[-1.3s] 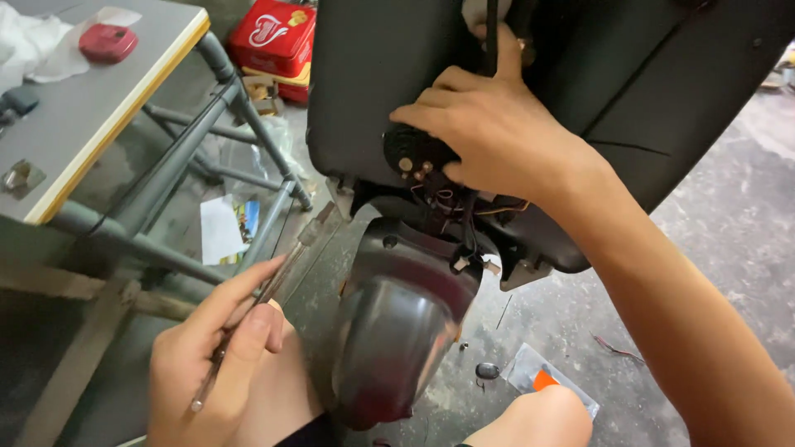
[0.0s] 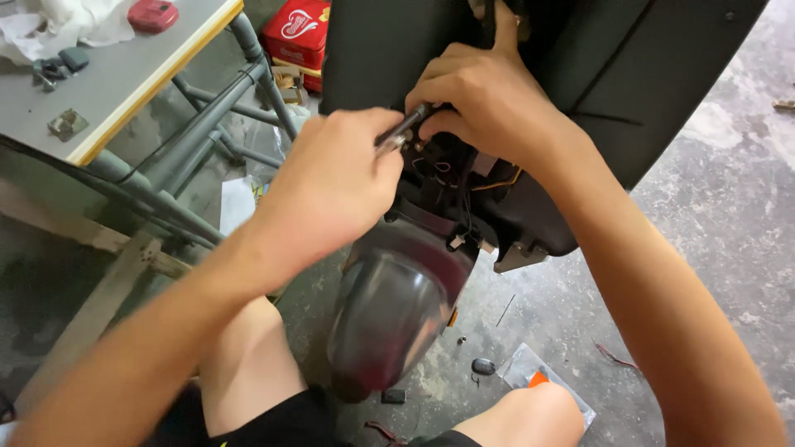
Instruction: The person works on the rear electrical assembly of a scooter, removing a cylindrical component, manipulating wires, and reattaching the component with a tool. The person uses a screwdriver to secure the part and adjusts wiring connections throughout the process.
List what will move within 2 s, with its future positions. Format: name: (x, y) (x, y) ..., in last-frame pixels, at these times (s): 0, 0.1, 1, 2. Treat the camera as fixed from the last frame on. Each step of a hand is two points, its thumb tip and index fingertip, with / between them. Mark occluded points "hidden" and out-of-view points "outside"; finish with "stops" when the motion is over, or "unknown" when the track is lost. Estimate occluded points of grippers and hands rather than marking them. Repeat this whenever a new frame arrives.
metal pliers: (397, 132) (403, 130) (411, 143) (362, 149)
left hand: (392, 142)/(402, 123) (400, 143)/(401, 146) (389, 167)/(384, 154) (362, 164)/(365, 152)

